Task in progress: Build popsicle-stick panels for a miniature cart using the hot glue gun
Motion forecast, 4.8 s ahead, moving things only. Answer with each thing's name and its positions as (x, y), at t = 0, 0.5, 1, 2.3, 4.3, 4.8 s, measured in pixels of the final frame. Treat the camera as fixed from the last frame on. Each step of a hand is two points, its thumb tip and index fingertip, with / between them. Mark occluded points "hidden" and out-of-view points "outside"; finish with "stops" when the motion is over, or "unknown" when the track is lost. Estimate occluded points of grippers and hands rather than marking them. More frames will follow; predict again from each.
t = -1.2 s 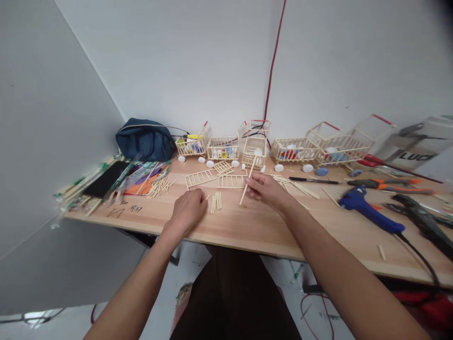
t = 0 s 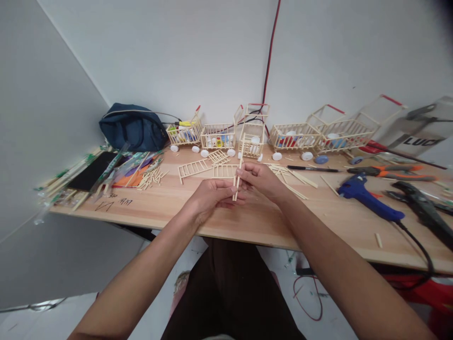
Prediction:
long wooden stick: (240, 168) (238, 169) (243, 166) (241, 158) (230, 150) (226, 147)
short wooden stick: (234, 189) (236, 191) (241, 187) (235, 184) (233, 178) (232, 172)
black cutting pliers: (423, 208) (423, 208) (423, 208) (423, 208) hidden (282, 199)
left hand: (244, 189)/(238, 193) (248, 191)/(242, 194) (245, 199)/(241, 199) (246, 191)/(240, 201) (240, 185)/(243, 194) (243, 176)/(245, 184)
right hand: (236, 171)/(242, 180) (235, 179)/(241, 185) (238, 175)/(243, 180) (243, 161)/(239, 181) unknown

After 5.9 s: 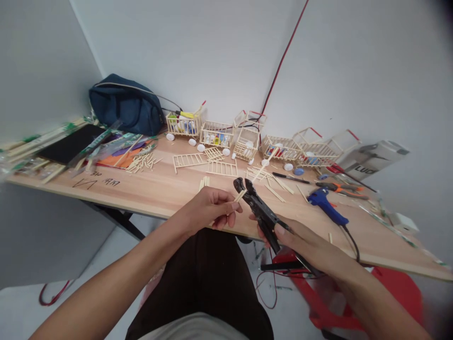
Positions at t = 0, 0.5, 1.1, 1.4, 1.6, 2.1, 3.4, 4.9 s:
long wooden stick: (258, 175) (257, 179) (253, 182) (253, 185) (256, 178) (249, 179) (242, 180) (216, 169)
short wooden stick: (239, 196) (237, 200) (237, 201) (237, 203) (238, 197) (234, 195) (230, 198) (197, 178)
black cutting pliers: (262, 210) (258, 213) (256, 213) (256, 213) (258, 208) (253, 204) (248, 204) (262, 182)
left hand: (244, 207)/(238, 219) (242, 209)/(238, 219) (242, 210)/(242, 218) (241, 210)/(240, 218) (242, 206)/(240, 214) (237, 204)/(235, 212) (234, 206)/(230, 218) (196, 183)/(188, 197)
right hand: (272, 227)/(257, 231) (267, 229)/(252, 224) (262, 232)/(253, 229) (261, 231)/(262, 236) (264, 225)/(261, 232) (255, 221)/(260, 230) (252, 218)/(256, 225) (264, 187)/(257, 203)

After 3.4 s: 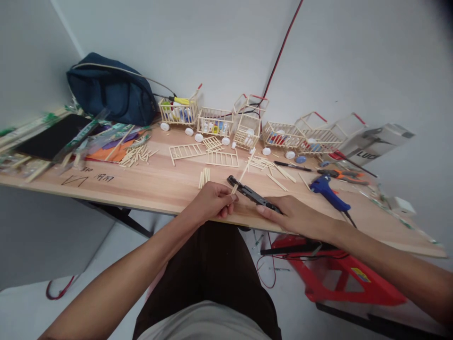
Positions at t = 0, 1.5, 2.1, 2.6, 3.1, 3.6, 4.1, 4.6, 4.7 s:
long wooden stick: (245, 170) (216, 159) (216, 159) hidden hidden hidden (236, 161) (226, 158) (227, 158)
short wooden stick: (234, 190) (197, 170) hidden hidden hidden hidden hidden hidden hidden
black cutting pliers: (253, 195) (266, 172) (271, 171) (272, 172) (273, 172) (276, 168) (266, 162) (254, 158) (254, 158)
ladder-shaped stick panel: (224, 159) (224, 159) (224, 159) (224, 159) (224, 159) (224, 159) (238, 169) (231, 162) (230, 164)
left hand: (238, 197)/(234, 210) (196, 175)/(189, 190) (208, 163)/(201, 175) (214, 161)/(211, 160) (213, 160)/(209, 160) (216, 157)/(212, 164) (235, 169)/(227, 182) (226, 164)/(223, 171) (226, 166)/(222, 171)
right hand: (257, 209)/(261, 216) (269, 177)/(260, 193) (273, 176)/(262, 191) (275, 176)/(263, 192) (275, 176)/(264, 192) (275, 177)/(263, 190) (254, 170)/(248, 174) (241, 165)/(241, 167) (241, 166)/(240, 166)

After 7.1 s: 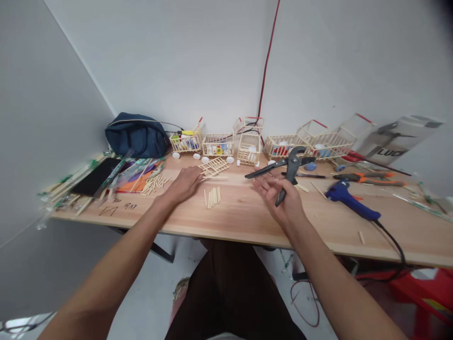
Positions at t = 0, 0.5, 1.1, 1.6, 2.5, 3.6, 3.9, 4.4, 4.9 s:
long wooden stick: (215, 178) (247, 184) (256, 195) (257, 193) (256, 193) (255, 192) (254, 196) (251, 200) (248, 193)
short wooden stick: hidden (231, 186) (250, 203) (249, 206) (246, 211) (247, 212) (247, 216) (246, 218) (242, 212)
black cutting pliers: (289, 167) (278, 164) (279, 168) (278, 174) (280, 170) (281, 177) (278, 181) (273, 182) (263, 179)
left hand: (205, 178)/(204, 180) (238, 191)/(237, 203) (258, 208)/(265, 221) (260, 206)/(264, 220) (249, 222)/(253, 230) (254, 222)/(254, 232) (248, 225)/(252, 233) (247, 223)/(251, 235) (252, 218)/(247, 231)
right hand: (270, 181)/(274, 177) (253, 183)/(253, 182) (255, 185)/(258, 193) (252, 193)/(256, 197) (250, 194)/(253, 196) (250, 200)/(255, 203) (251, 203)/(254, 202) (248, 205)/(253, 205) (243, 206)/(248, 207)

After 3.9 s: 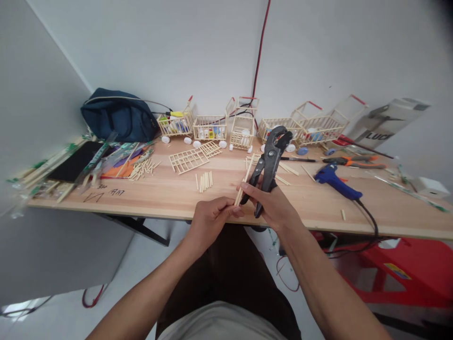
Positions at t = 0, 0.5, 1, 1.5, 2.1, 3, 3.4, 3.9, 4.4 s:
long wooden stick: (245, 178) (242, 182) (239, 175) (233, 172) (241, 179) (241, 181) (239, 180) stops
short wooden stick: (238, 197) (237, 200) (232, 194) (227, 187) (234, 191) (234, 193) (232, 191) stops
black cutting pliers: (270, 162) (265, 163) (255, 161) (259, 197) (256, 198) (255, 198) (254, 198) stops
left hand: (239, 206)/(242, 214) (237, 204)/(241, 216) (242, 199)/(238, 212) (236, 196)/(232, 208) (243, 201)/(240, 210) (241, 203)/(243, 203) (242, 201)/(240, 202) stops
right hand: (241, 185)/(245, 185) (239, 186)/(244, 187) (233, 188)/(239, 189) (267, 217)/(264, 225) (264, 212)/(261, 225) (259, 215)/(276, 229) (253, 207)/(270, 224) stops

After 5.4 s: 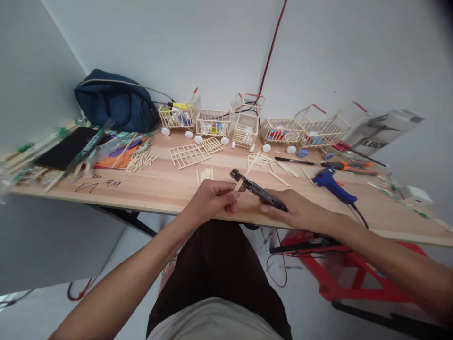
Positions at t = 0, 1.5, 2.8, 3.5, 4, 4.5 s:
long wooden stick: (246, 175) (245, 175) (245, 179) (252, 181) (251, 164) (237, 163)
short wooden stick: (238, 186) (237, 188) (215, 169) (232, 166) (243, 165) (235, 162)
black cutting pliers: (258, 192) (259, 193) (261, 198) (278, 159) (269, 149) (253, 144)
left hand: (243, 195)/(242, 205) (246, 197)/(243, 205) (225, 176)/(222, 180) (242, 184)/(245, 184) (252, 176)/(240, 177) (248, 166)/(238, 172)
right hand: (260, 208)/(259, 205) (260, 209)/(260, 210) (269, 212)/(275, 210) (271, 167)/(274, 179) (253, 160)/(253, 170) (237, 158)/(243, 167)

